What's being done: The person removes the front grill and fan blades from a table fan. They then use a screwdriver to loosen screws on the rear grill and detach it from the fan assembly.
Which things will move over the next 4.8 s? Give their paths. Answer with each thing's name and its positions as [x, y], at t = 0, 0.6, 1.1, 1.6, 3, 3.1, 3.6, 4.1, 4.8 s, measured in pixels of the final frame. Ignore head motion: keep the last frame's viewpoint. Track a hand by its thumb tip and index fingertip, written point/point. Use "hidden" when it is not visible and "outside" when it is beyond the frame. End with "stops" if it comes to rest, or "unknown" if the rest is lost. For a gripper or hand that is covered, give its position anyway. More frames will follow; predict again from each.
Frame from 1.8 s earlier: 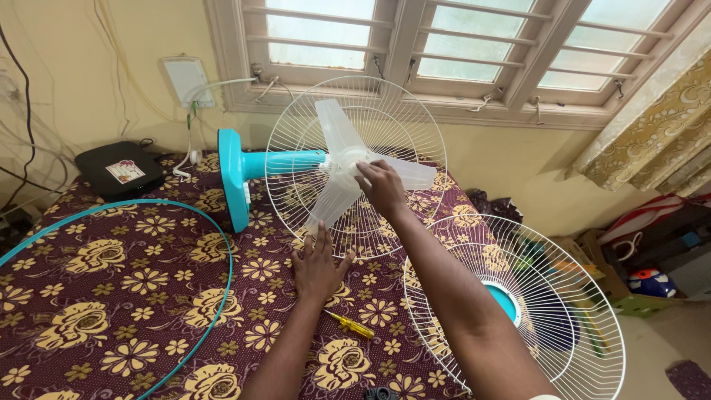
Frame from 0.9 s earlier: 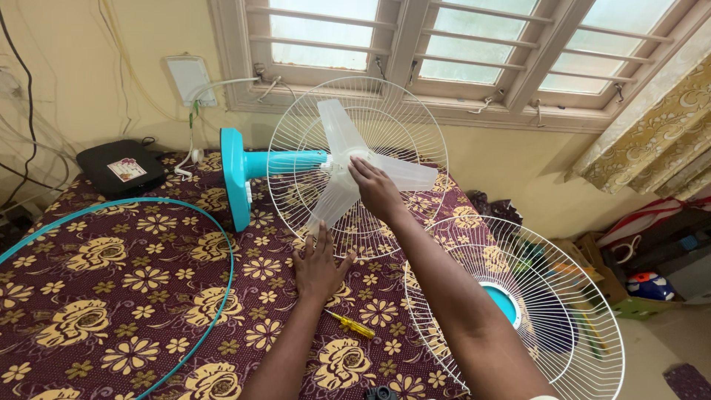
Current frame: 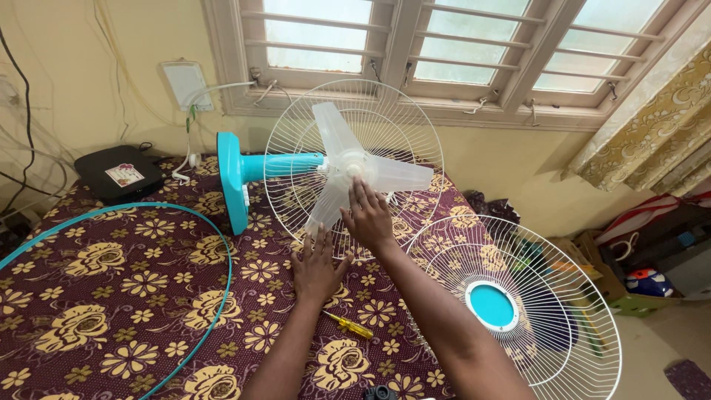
right hand: [343, 208]/[353, 186] [337, 201]/[342, 175] [342, 202]/[350, 174] [363, 190]/[356, 175] [367, 185]/[347, 168] [367, 186]/[348, 167] [356, 181]/[362, 172] [363, 181]/[348, 166] [342, 183]/[354, 165]

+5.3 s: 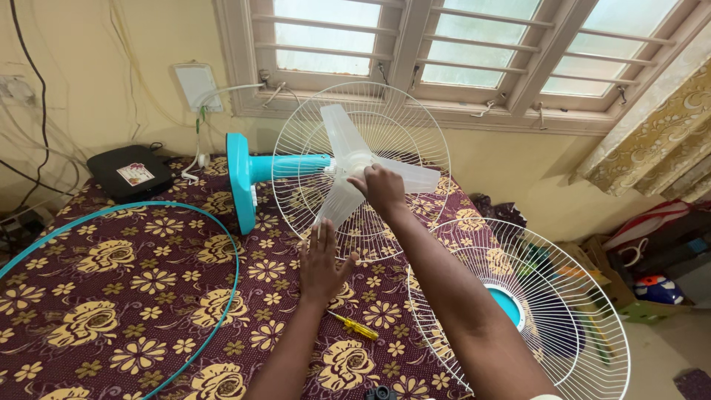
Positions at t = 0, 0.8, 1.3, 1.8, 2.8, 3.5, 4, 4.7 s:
white round blade cap: [361, 172] [360, 168] [343, 210] [301, 240] [171, 291] [160, 313] stops
left hand: [356, 254]/[327, 221] [337, 246]/[320, 223] [331, 242]/[311, 220] [310, 247]/[297, 231] [173, 303]/[158, 288] [173, 304]/[129, 290] [266, 260]/[230, 237] [334, 245]/[315, 220]
right hand: [349, 182]/[369, 182] [354, 176]/[364, 169] [345, 213]/[344, 215] [315, 241]/[310, 251] [192, 314]/[181, 282] [178, 333]/[174, 290] [275, 241]/[287, 207] [388, 197]/[385, 202]

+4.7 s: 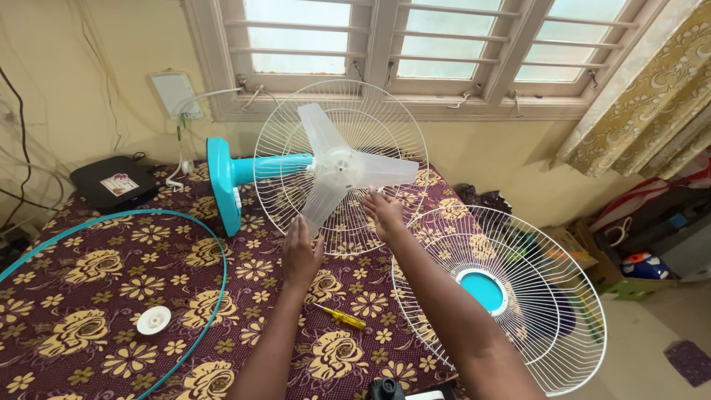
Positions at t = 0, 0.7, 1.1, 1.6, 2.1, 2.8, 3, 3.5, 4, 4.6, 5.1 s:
left hand: [321, 239]/[302, 216] [322, 244]/[330, 223] [322, 244]/[324, 221] [321, 242]/[315, 219] [321, 242]/[314, 218] [321, 242]/[312, 218] [321, 243]/[312, 218] [321, 244]/[309, 218] stops
right hand: [371, 189]/[369, 194] [352, 185]/[350, 188] [342, 182]/[340, 182] stops

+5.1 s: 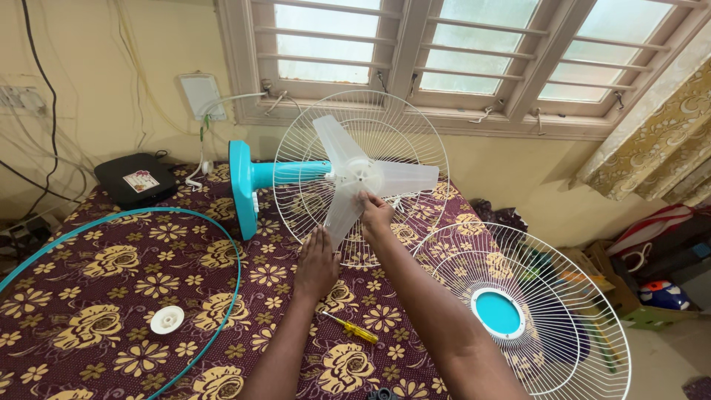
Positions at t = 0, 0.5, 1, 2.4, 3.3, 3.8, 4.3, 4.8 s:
translucent three-blade fan propeller: [360, 177] [359, 177] [359, 176] [359, 178] [331, 184] [379, 157] [518, 145] [470, 179]
left hand: [338, 255]/[322, 230] [338, 255]/[322, 229] [338, 255]/[322, 228] [342, 255]/[321, 228] [343, 248]/[337, 247] [368, 253]/[358, 232] [368, 263]/[346, 233] [373, 267]/[350, 235]
right hand: [362, 193]/[361, 193] [362, 193]/[361, 193] [362, 193]/[361, 193] [365, 192]/[362, 193] [341, 234]/[339, 233] [397, 224]/[396, 218] [499, 201]/[503, 199] [473, 206]/[473, 205]

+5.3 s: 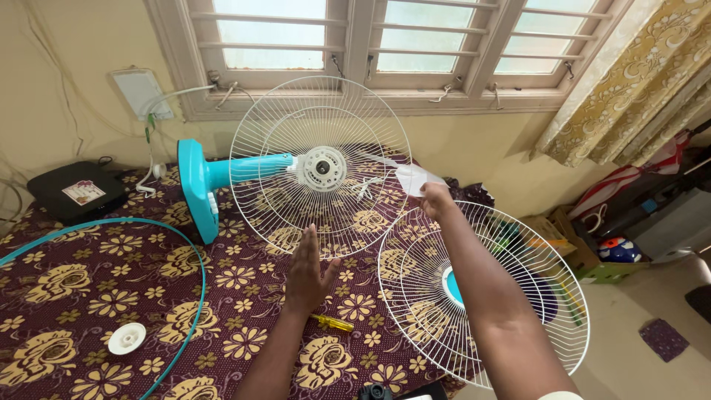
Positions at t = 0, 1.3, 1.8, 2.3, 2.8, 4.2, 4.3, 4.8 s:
left hand: [338, 258]/[312, 228] [339, 263]/[317, 234] [339, 263]/[317, 235] [352, 263]/[330, 228] [391, 287]/[369, 248] [383, 289]/[374, 248] [382, 290]/[374, 248] [376, 291]/[371, 250]
right hand: [423, 185]/[420, 186] [415, 195]/[414, 193] [432, 192]/[438, 195] [557, 274]/[605, 266] [564, 315]/[572, 319] [569, 356]/[569, 343] [566, 361]/[567, 347] [566, 371]/[568, 355]

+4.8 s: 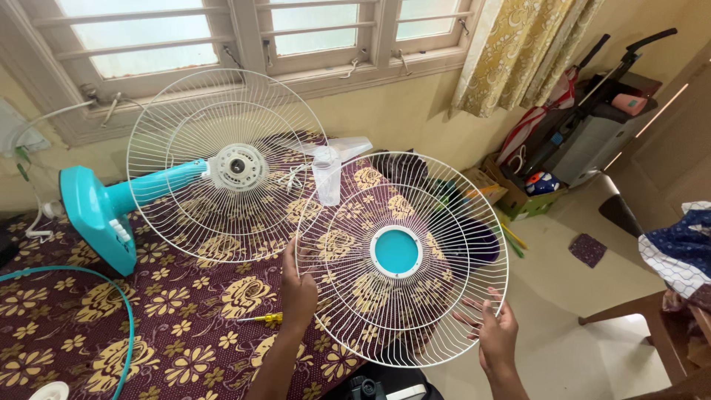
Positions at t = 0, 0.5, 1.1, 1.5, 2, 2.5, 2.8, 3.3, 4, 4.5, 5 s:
white wire grill with teal center: [396, 251] [348, 232] [221, 247] [165, 261] [131, 266] [176, 272] [183, 267] [189, 275] stops
yellow screwdriver: [268, 319] [268, 319] [268, 319] [268, 319] [299, 295] [333, 269] [231, 266] [236, 276] [252, 277] [243, 274] [240, 277]
left hand: [306, 278]/[293, 240] [250, 278]/[230, 239] [77, 322]/[104, 321] [8, 395]/[61, 368] outside outside/[102, 398] [82, 382]/[103, 372] [104, 363]/[55, 380] [230, 295]/[181, 269] [229, 299]/[173, 271] [227, 301]/[150, 286]
right hand: [488, 301]/[489, 287] [441, 274]/[443, 260] [334, 247]/[334, 235] [306, 236]/[283, 240] [251, 328]/[255, 324] [325, 266]/[327, 261] [241, 266]/[237, 271] [251, 268]/[256, 290] [241, 280]/[244, 275] [233, 270]/[237, 275] [229, 275]/[234, 278]

